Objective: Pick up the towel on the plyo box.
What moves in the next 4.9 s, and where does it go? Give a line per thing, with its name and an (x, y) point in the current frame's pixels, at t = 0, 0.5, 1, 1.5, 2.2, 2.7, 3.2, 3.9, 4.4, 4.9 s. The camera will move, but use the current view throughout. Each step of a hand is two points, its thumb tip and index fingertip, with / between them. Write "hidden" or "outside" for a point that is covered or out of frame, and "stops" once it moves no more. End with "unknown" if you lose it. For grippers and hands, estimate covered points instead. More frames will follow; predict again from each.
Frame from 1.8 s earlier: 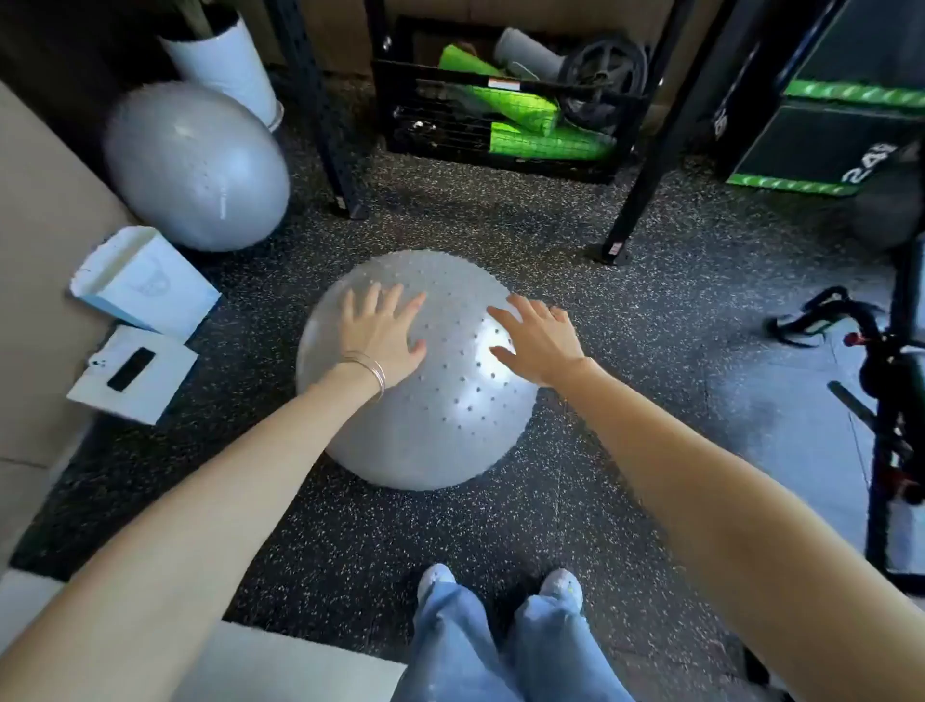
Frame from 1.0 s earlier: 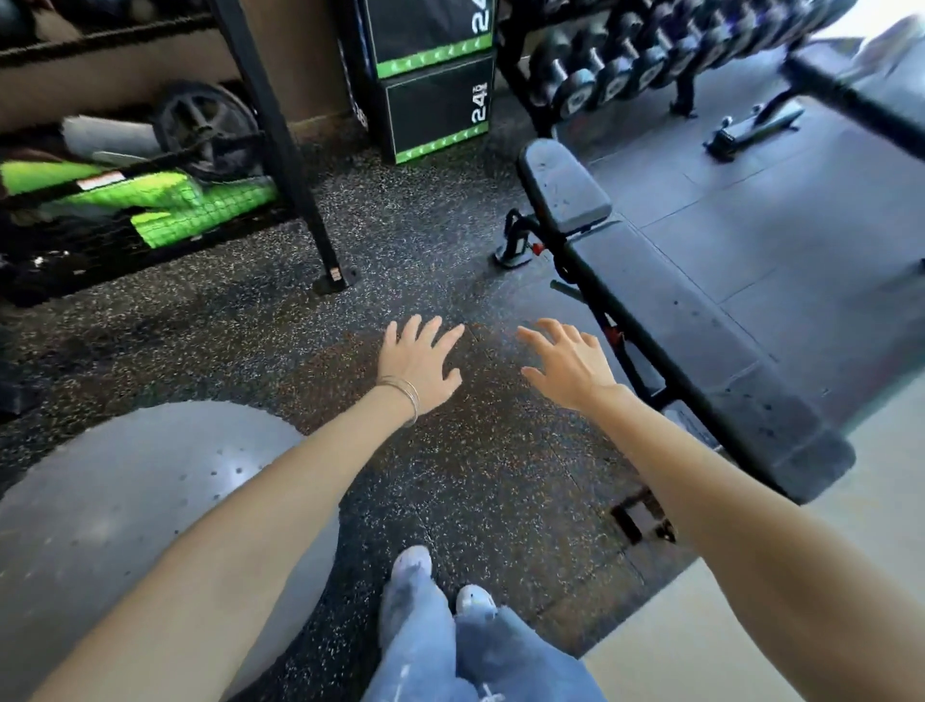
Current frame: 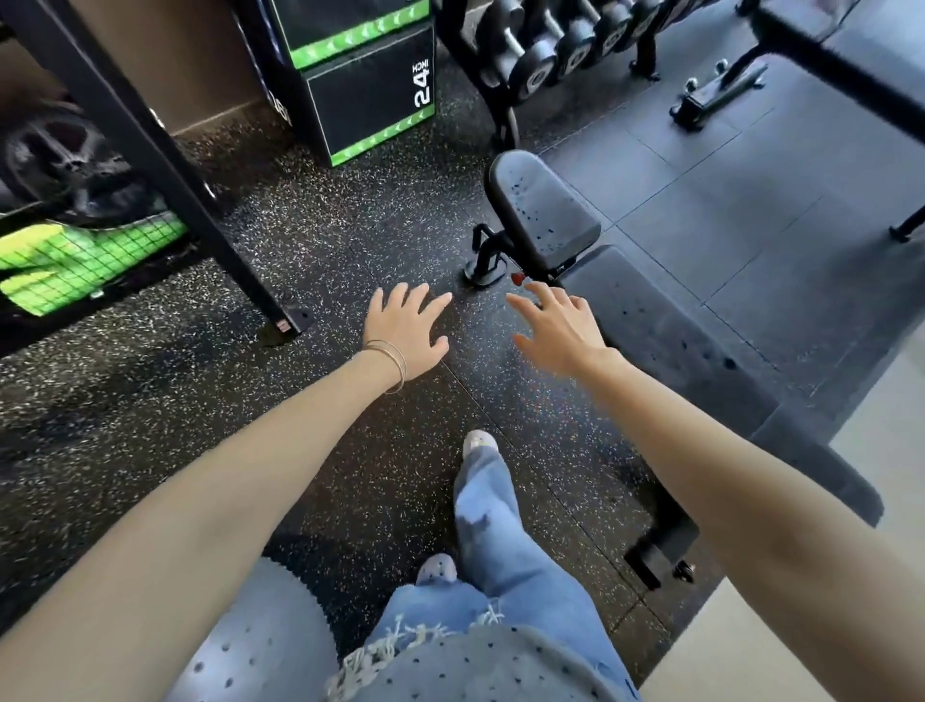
left hand: (446, 331)/(446, 287) (445, 176)/(440, 139) (416, 78)/(413, 47) (369, 9)/outside outside outside outside outside outside outside
right hand: (512, 333)/(510, 290) (500, 170)/(491, 134) (469, 84)/(464, 53) (422, 11)/outside outside outside outside outside outside outside

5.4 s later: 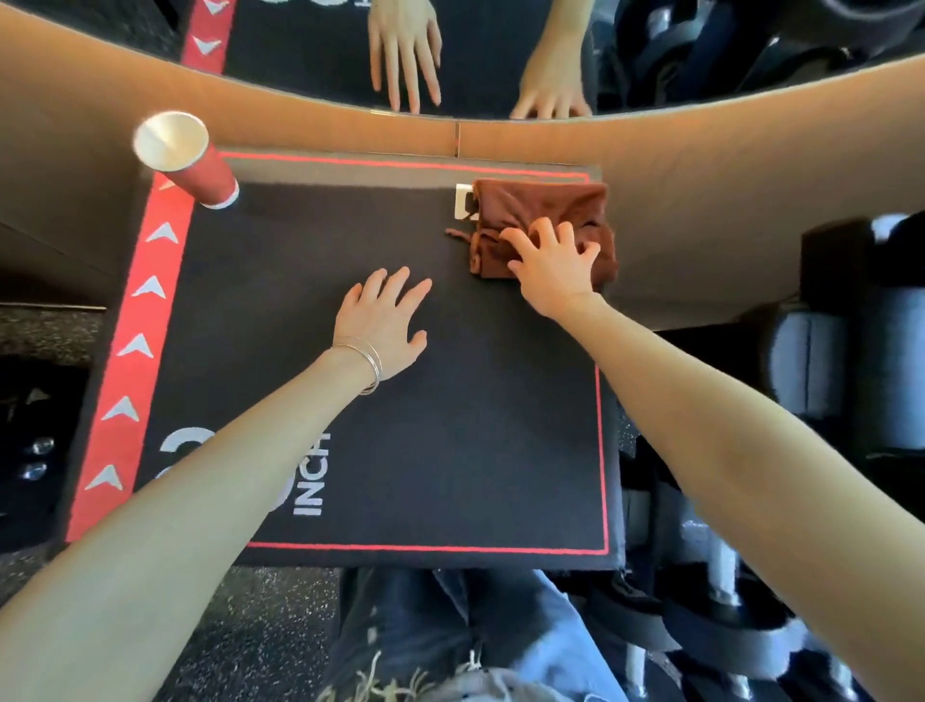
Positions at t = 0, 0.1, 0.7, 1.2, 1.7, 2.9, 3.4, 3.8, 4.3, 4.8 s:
reddish-brown towel: (541, 223) (538, 242) (476, 407) (444, 465) (444, 460) (424, 483) (418, 488) outside outside outside
left hand: (425, 324)/(424, 273) (422, 327)/(424, 274) (370, 386)/(404, 338) (419, 429)/(437, 397) (406, 418)/(423, 390) (347, 429)/(383, 396) (351, 457)/(392, 410) (419, 633)/(488, 617) outside outside
right hand: (514, 258)/(508, 229) (510, 284)/(506, 253) (423, 442)/(434, 408) (463, 468)/(490, 441) (473, 477)/(490, 455) (388, 505)/(419, 453) (397, 510)/(418, 476) outside outside outside

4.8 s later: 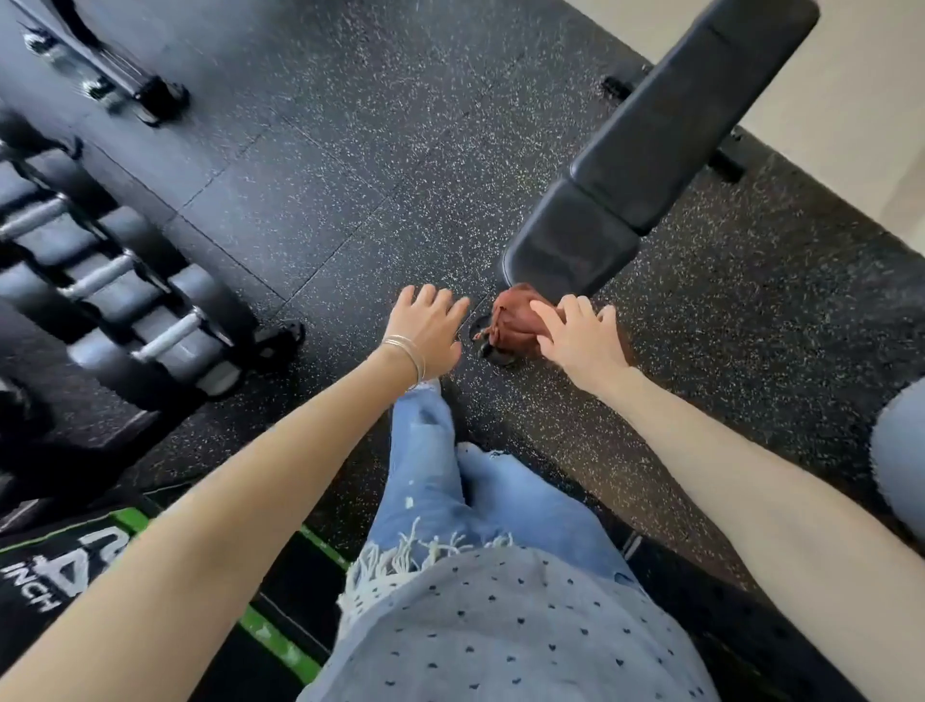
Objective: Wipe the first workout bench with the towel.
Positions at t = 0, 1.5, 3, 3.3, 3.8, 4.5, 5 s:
reddish-brown towel: (535, 321) (540, 227) (596, 251) (601, 245) (528, 283) (531, 258) (555, 257)
left hand: (463, 338)/(465, 289) (526, 267)/(508, 240) (550, 239)/(530, 212) (511, 266)/(515, 233) (483, 262)/(507, 241) (486, 248)/(492, 237) (526, 244)/(516, 237)
right hand: (541, 337)/(541, 303) (538, 227)/(544, 218) (594, 257)/(601, 247) (601, 246)/(609, 236) (524, 290)/(529, 275) (531, 258)/(535, 244) (553, 264)/(558, 252)

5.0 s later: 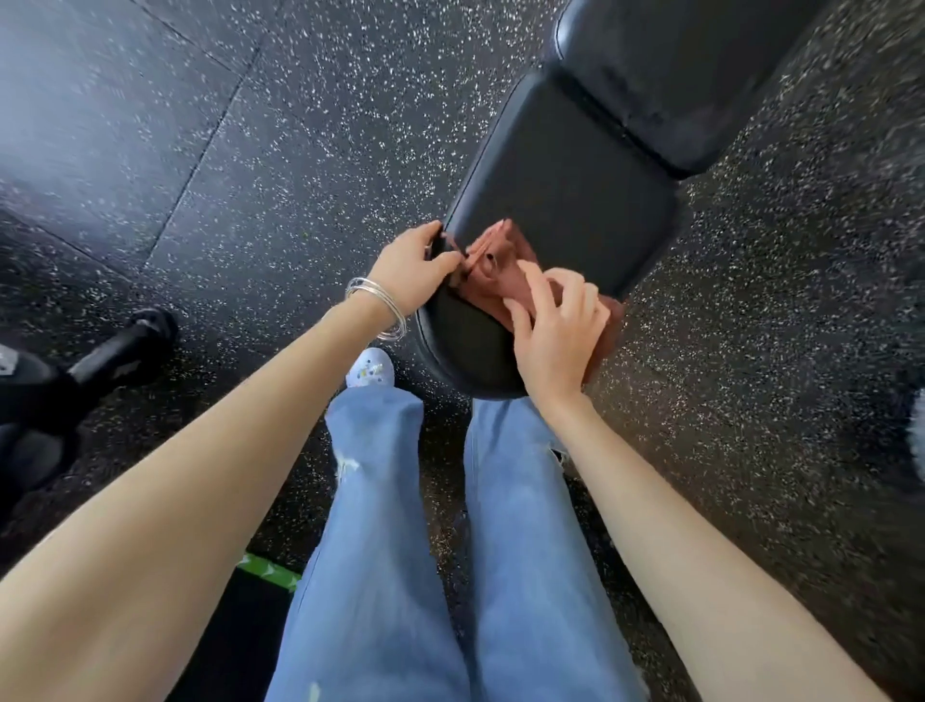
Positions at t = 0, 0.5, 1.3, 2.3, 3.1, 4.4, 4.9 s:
reddish-brown towel: (517, 284) (576, 143) (627, 223) (608, 74) (578, 55) outside (698, 109)
left hand: (458, 260)/(442, 229) (508, 203)/(463, 166) (536, 201)/(494, 129) (576, 110)/(522, 67) (572, 102)/(520, 59) (640, 18)/outside (638, 17)/outside
right hand: (513, 300)/(524, 271) (574, 151)/(580, 119) (626, 235)/(642, 203) (611, 97)/(615, 54) (575, 52)/(569, 12) outside (697, 138)/(701, 97)

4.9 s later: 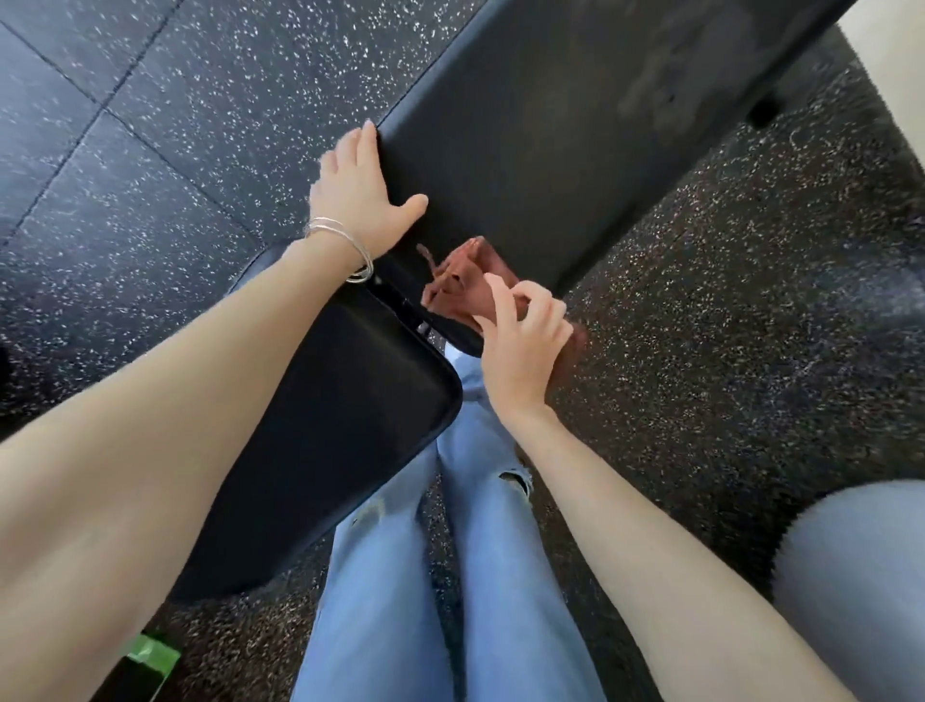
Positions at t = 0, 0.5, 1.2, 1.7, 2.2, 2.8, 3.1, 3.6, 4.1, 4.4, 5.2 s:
reddish-brown towel: (487, 297) (497, 284) (553, 204) (707, 31) outside outside outside outside outside outside outside
left hand: (420, 195)/(363, 118) (427, 173)/(375, 96) (481, 119)/(423, 43) (525, 69)/(454, 2) (525, 60)/(452, 8) (502, 75)/(450, 14) (498, 76)/(445, 21) (472, 103)/(420, 51) (479, 100)/(423, 47) (480, 101)/(424, 50) (505, 60)/(454, 17)
right hand: (485, 325)/(490, 286) (487, 312)/(501, 274) (576, 222)/(559, 176) (699, 68)/(717, 12) outside outside outside outside outside outside outside

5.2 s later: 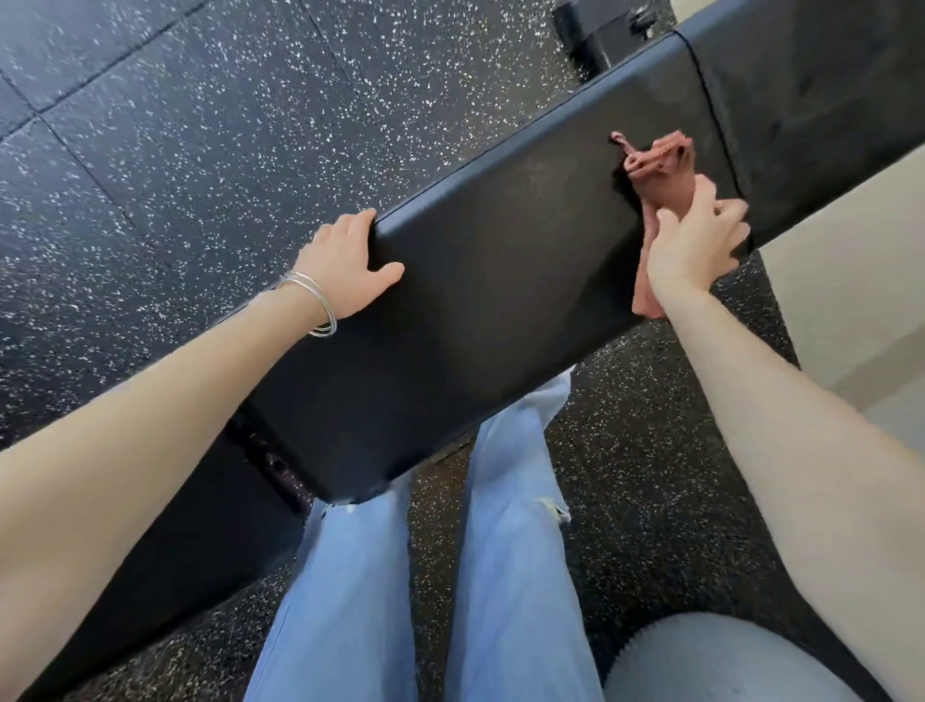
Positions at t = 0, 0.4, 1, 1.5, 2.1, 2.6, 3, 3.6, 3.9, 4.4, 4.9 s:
reddish-brown towel: (663, 203) (551, 319) (623, 288) (702, 219) (712, 115) (706, 182) (652, 28) (728, 158) (779, 63) (863, 99) (801, 161)
left hand: (398, 264)/(366, 207) (474, 217)/(438, 161) (544, 173)/(503, 119) (558, 161)/(515, 110) (578, 143)/(530, 100) (573, 151)/(531, 101) (585, 147)/(542, 94) (618, 129)/(586, 67) (636, 119)/(605, 58) (666, 101)/(631, 40) (690, 86)/(650, 31)
right hand: (665, 215)/(694, 184) (547, 338)/(560, 304) (620, 307)/(630, 269) (690, 242)/(714, 203) (737, 119)/(719, 71) (714, 194)/(708, 157) (651, 30)/outside (734, 168)/(734, 127) (775, 80)/(802, 37) (861, 114)/(887, 77) (795, 186)/(810, 143)

